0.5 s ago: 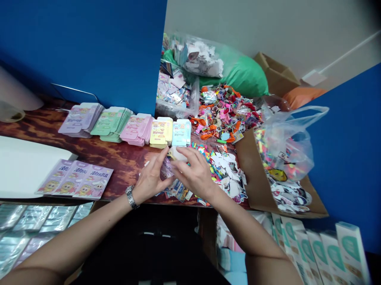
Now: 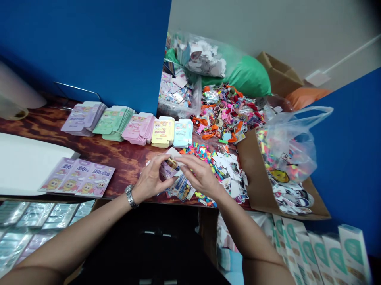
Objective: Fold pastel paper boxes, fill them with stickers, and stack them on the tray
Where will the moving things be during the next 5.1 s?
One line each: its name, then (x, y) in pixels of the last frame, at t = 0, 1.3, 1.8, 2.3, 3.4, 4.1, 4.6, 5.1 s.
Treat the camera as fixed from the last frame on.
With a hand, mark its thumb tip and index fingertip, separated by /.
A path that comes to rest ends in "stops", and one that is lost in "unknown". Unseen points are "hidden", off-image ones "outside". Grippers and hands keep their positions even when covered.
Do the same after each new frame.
purple paper box: (170, 167) (162, 170) (99, 173) (92, 179) stops
purple paper box: hidden hidden hidden (85, 111) (158, 159) (159, 165) (163, 163) (149, 160)
left hand: (173, 176)/(170, 156) (163, 180)/(160, 153) (111, 179)/(98, 156) (97, 120)/(69, 107) (155, 169)/(157, 149) (161, 171)/(155, 144) (169, 184)/(149, 146) (158, 173)/(146, 145)
right hand: (182, 169)/(173, 162) (169, 175)/(166, 158) (155, 178)/(150, 162) (158, 180)/(152, 164) (164, 165)/(161, 152) (167, 166)/(159, 156) (179, 157)/(177, 151) (176, 176)/(172, 156)

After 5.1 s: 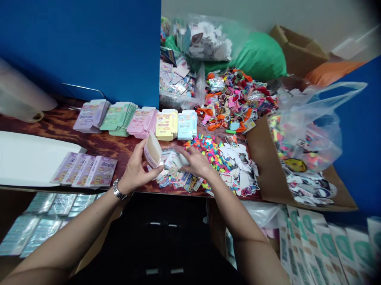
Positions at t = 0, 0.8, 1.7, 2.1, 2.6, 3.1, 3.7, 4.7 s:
purple paper box: (153, 152) (166, 156) (180, 157) (182, 156) (182, 159) (183, 159) (186, 155) (186, 161)
shiny sticker packet: (180, 161) (177, 154) (184, 156) hidden hidden hidden hidden hidden
small dark sticker: hidden hidden hidden hidden (230, 137) (201, 155) (196, 153) hidden
left hand: (162, 165)/(149, 138) (168, 166)/(160, 148) (177, 166)/(174, 148) (179, 166)/(175, 147) (178, 169)/(175, 150) (180, 169)/(176, 150) (181, 165)/(180, 145) (180, 173)/(182, 152)
right hand: (182, 168)/(177, 149) (187, 149)/(185, 143) (190, 158)/(184, 154) (220, 141)/(216, 136) (229, 134)/(230, 135) (206, 155)/(203, 152) (201, 153)/(200, 154) (189, 165)/(184, 164)

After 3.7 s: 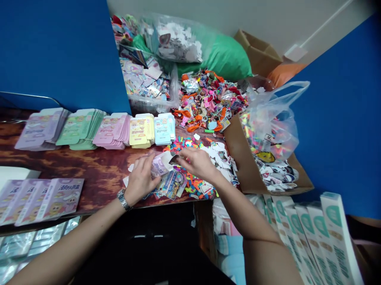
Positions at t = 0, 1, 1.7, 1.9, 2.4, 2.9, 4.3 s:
purple paper box: (161, 165) (161, 172) (154, 175) (154, 175) (151, 175) (118, 185) (69, 197)
left hand: (160, 173)/(156, 153) (159, 182)/(158, 161) (160, 182)/(152, 159) (160, 182)/(153, 156) (155, 182)/(146, 157) (127, 189)/(107, 165) (55, 120)/(23, 121)
right hand: (178, 159)/(178, 160) (166, 173)/(162, 173) (166, 173)/(159, 168) (164, 170)/(159, 167) (158, 180)/(153, 165) (135, 185)/(127, 169) (134, 190)/(120, 182)

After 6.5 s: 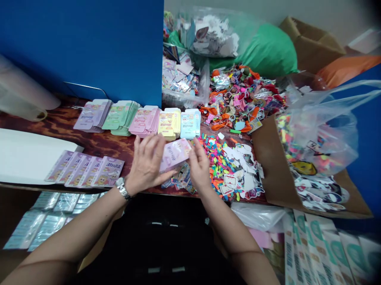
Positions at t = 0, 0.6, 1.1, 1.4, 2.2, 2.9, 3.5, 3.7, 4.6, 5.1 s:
purple paper box: (174, 154) (159, 152) (168, 161) (176, 163) (180, 163) (186, 161) (189, 160) (189, 161) (188, 158) (189, 158)
printed sticker card: hidden (183, 170) (185, 155) (189, 156) (182, 162) (189, 160) hidden hidden hidden hidden
bunch of small neon pieces: hidden hidden hidden hidden hidden (216, 151) (195, 155) (198, 158) (192, 155) (192, 155)
left hand: (176, 172)/(165, 138) (168, 165)/(158, 140) (172, 170)/(168, 153) (181, 172)/(175, 155) (183, 171)/(178, 152) (187, 170)/(184, 151) (188, 168)/(188, 149) (190, 168)/(188, 150) (192, 165)/(187, 145) (191, 165)/(186, 145)
right hand: (188, 152)/(189, 139) (183, 177)/(184, 157) (197, 153)/(195, 147) (198, 154)/(193, 147) (222, 136)/(225, 135) (215, 152)/(218, 154) (198, 161)/(193, 155) (198, 162)/(193, 156) (243, 126)/(244, 123) (236, 127)/(243, 122)

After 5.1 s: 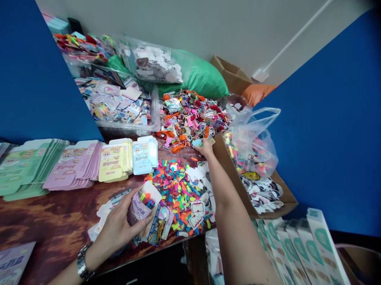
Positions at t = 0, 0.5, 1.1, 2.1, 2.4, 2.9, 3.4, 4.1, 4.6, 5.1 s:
purple paper box: (143, 204) (138, 202) (132, 210) (126, 219) (120, 221) (118, 229) (116, 230) (113, 237) outside outside
light blue and green trinket: (197, 143) (184, 159) (138, 215) (120, 226) hidden hidden hidden hidden hidden hidden
left hand: (147, 213)/(139, 187) (142, 212)/(132, 187) (133, 220)/(126, 194) (133, 228)/(122, 199) (128, 227)/(113, 198) (128, 233)/(115, 208) (128, 233)/(104, 205) (126, 239)/(101, 213) (42, 284)/(23, 255) outside

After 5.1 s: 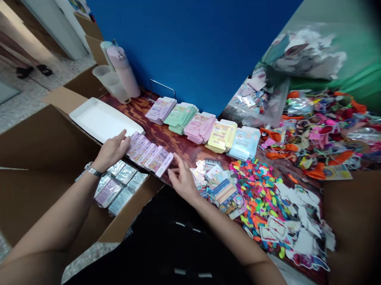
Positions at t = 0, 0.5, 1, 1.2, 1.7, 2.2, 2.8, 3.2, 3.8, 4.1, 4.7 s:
purple paper box: (131, 142) (140, 144) (147, 152) (154, 148) (151, 147) (151, 148) (150, 148) (150, 147) (145, 154) (151, 146) (75, 119)
purple paper box: (136, 146) (146, 148) (154, 156) (160, 152) (157, 151) (156, 151) (156, 151) (156, 151) (151, 154) (156, 146) (85, 118)
purple paper box: (142, 150) (151, 151) (160, 160) (165, 156) (162, 156) (161, 155) (161, 155) (162, 155) (158, 155) (162, 146) (91, 115)
purple paper box: (148, 154) (157, 153) (166, 163) (170, 162) (167, 162) (166, 161) (167, 160) (167, 159) (165, 155) (168, 147) (98, 112)
purple paper box: (155, 158) (164, 154) (173, 165) (176, 166) hidden hidden (179, 168) (174, 163) (173, 156) (177, 148) (112, 113)
purple paper box: (164, 164) (168, 156) (176, 169) (180, 171) hidden hidden (183, 174) (177, 166) (176, 156) (178, 146) (108, 105)
left hand: (131, 139)/(128, 131) (144, 143)/(144, 137) (146, 147)/(148, 140) (156, 154)/(158, 146) (158, 151)/(160, 146) (158, 158)/(160, 145) (158, 159)/(155, 140) (144, 151)/(150, 141) (151, 160)/(147, 145) (163, 158)/(157, 142) (96, 127)/(75, 111)
right hand: (170, 171)/(173, 154) (164, 166)/(173, 143) (172, 166)/(173, 150) (175, 157)/(174, 157) (164, 168)/(160, 153) (161, 170)/(157, 154) (190, 166)/(193, 155) (185, 165)/(187, 149) (176, 165)/(176, 149) (176, 158)/(172, 148) (113, 116)/(106, 103)

